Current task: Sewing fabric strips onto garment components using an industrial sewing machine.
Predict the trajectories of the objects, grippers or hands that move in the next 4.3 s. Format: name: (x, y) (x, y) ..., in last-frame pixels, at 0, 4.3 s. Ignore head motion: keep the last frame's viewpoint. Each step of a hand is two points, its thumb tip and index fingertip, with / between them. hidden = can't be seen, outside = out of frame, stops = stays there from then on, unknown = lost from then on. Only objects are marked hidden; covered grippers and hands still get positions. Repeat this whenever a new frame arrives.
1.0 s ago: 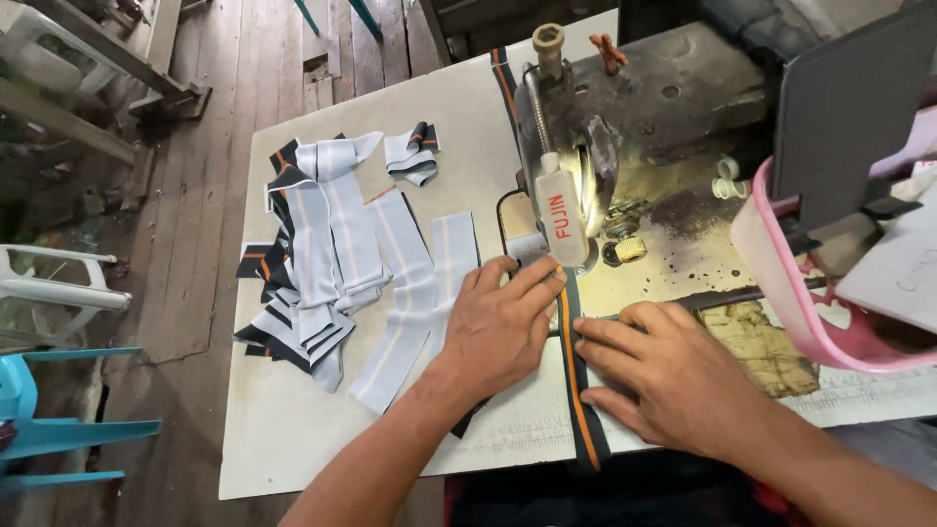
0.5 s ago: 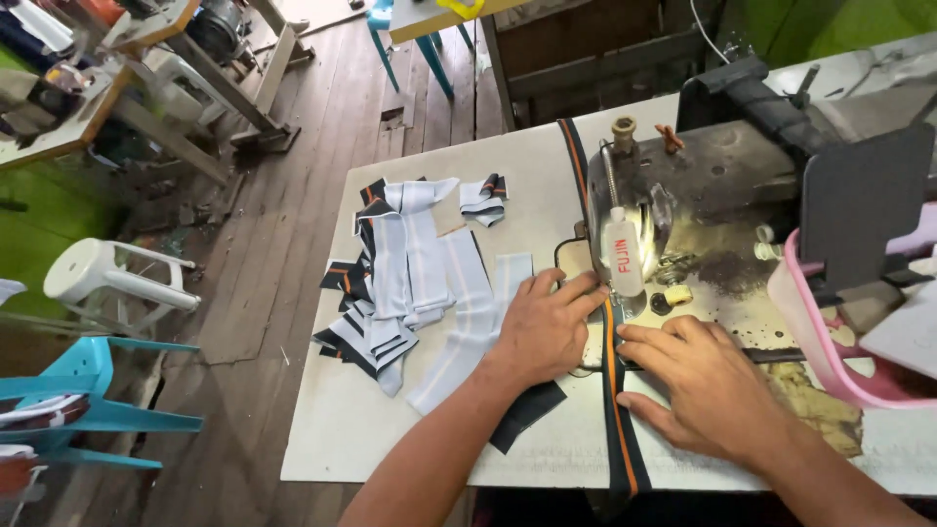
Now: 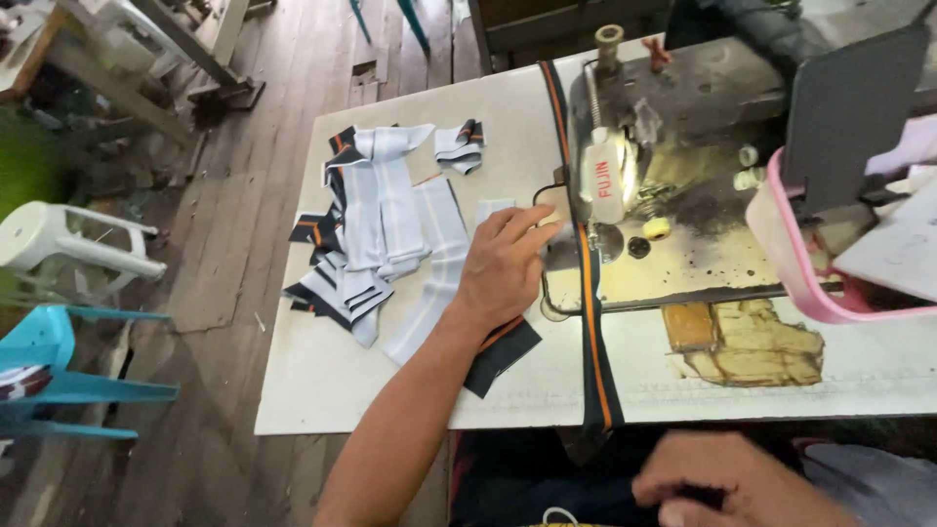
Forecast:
left hand: (525, 254)/(557, 227) (526, 324)/(538, 312)

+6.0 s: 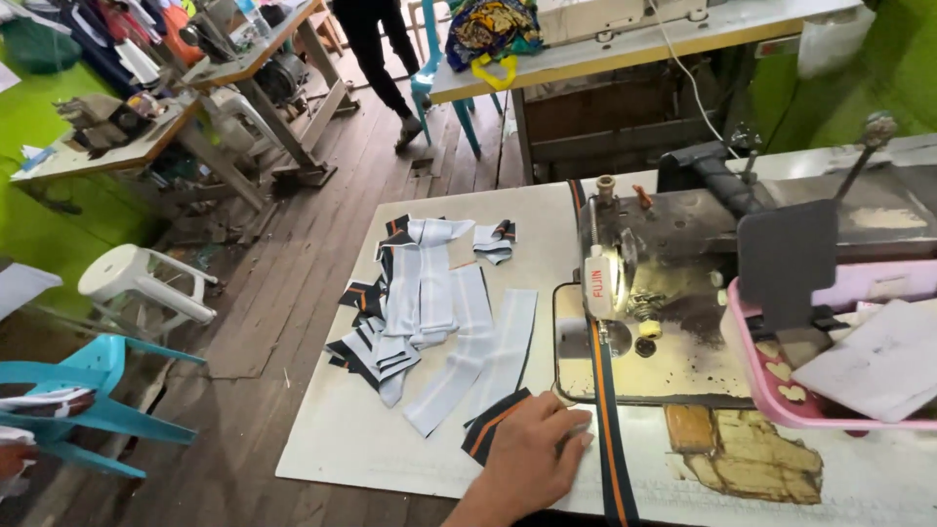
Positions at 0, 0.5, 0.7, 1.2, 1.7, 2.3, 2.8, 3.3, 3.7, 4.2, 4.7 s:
long black fabric strip with orange stripe: hidden hidden hidden (609, 391) (614, 402) (609, 389) (609, 369) (604, 359) (606, 366) (601, 365) (602, 354)
left hand: (587, 434)/(592, 420) (587, 437)/(588, 435) (588, 438)/(590, 431) (569, 426)/(580, 417) (614, 414)/(615, 387) (622, 434)/(611, 392) (623, 437)/(612, 395) (622, 439)/(610, 401) (617, 438)/(608, 405) (614, 436)/(606, 401) (619, 430)/(606, 380)

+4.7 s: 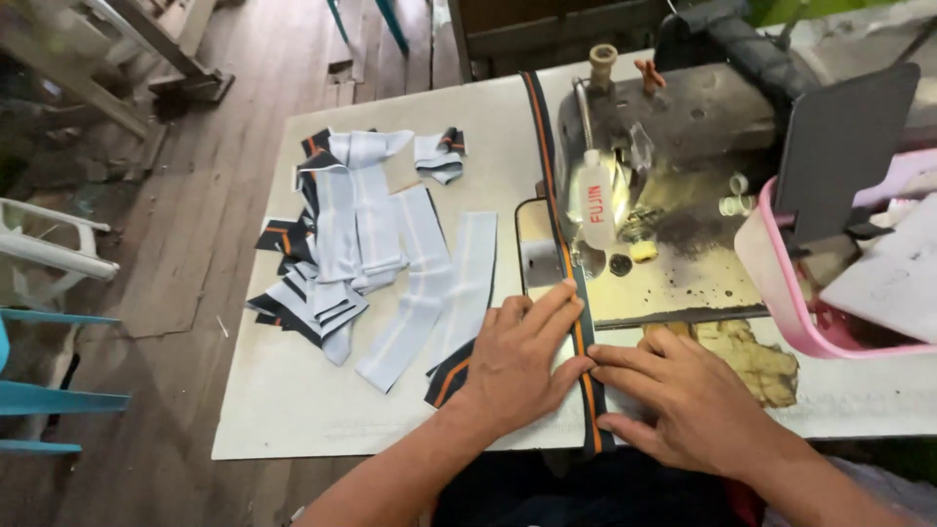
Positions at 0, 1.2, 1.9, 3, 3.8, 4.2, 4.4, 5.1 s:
left hand: (593, 359)/(577, 307) (576, 303)/(574, 283) (571, 290)/(573, 271) (575, 298)/(573, 284) stops
right hand: (597, 424)/(591, 372) (597, 399)/(585, 330) (594, 361)/(580, 299) stops

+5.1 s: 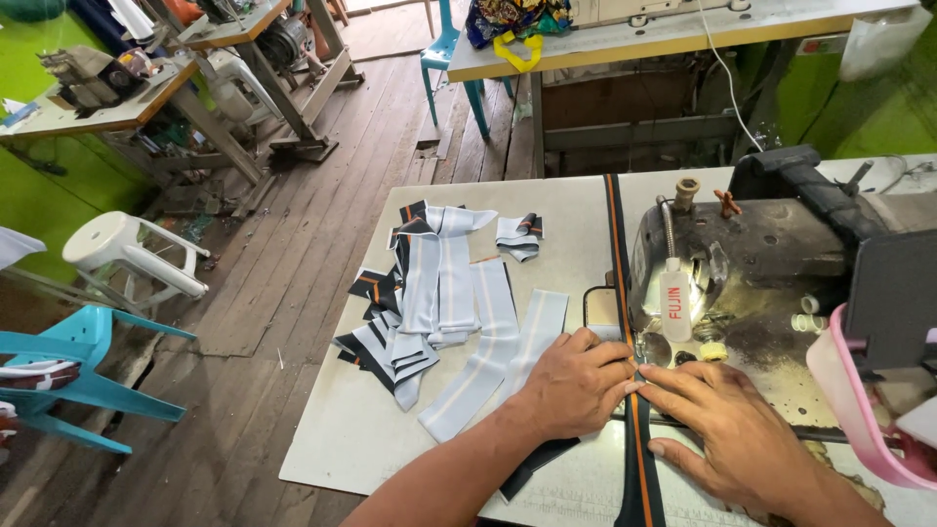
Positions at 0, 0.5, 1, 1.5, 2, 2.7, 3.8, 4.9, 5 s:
long black fabric strip with orange stripe: (630, 351) (629, 351) (630, 351) (629, 351) (630, 351) (630, 352) (646, 386) (636, 370) (641, 370)
left hand: (635, 383)/(635, 369) (635, 383)/(634, 370) (635, 383)/(634, 370) (635, 383)/(634, 370) (636, 383)/(633, 369) (634, 384)/(635, 370) (610, 392)/(620, 381) (632, 520)/(633, 513) (634, 521)/(628, 519)
right hand: (650, 444)/(638, 386) (650, 446)/(638, 385) (650, 445)/(637, 386) (650, 446)/(637, 387) (650, 445)/(636, 386) (651, 446)/(636, 387) outside outside/(656, 512) outside/(651, 505)

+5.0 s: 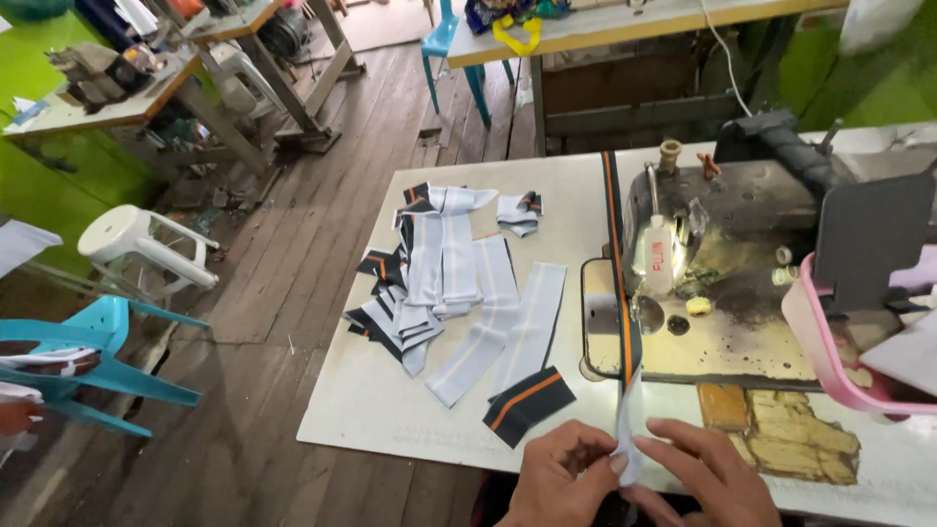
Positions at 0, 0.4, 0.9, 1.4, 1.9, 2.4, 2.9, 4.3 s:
left hand: (622, 460)/(617, 459) (624, 480)/(617, 482) (638, 490)/(633, 491) (624, 400)/(621, 384) (638, 403)/(628, 358) (631, 385)/(625, 350) (638, 406)/(625, 361) (638, 424)/(624, 372)
right hand: (639, 494)/(637, 444) (644, 483)/(634, 466) (660, 506)/(661, 491) (646, 493)/(641, 490) (641, 491)/(634, 490) (642, 491)/(630, 489) (648, 515)/(636, 499) (648, 510)/(631, 492)

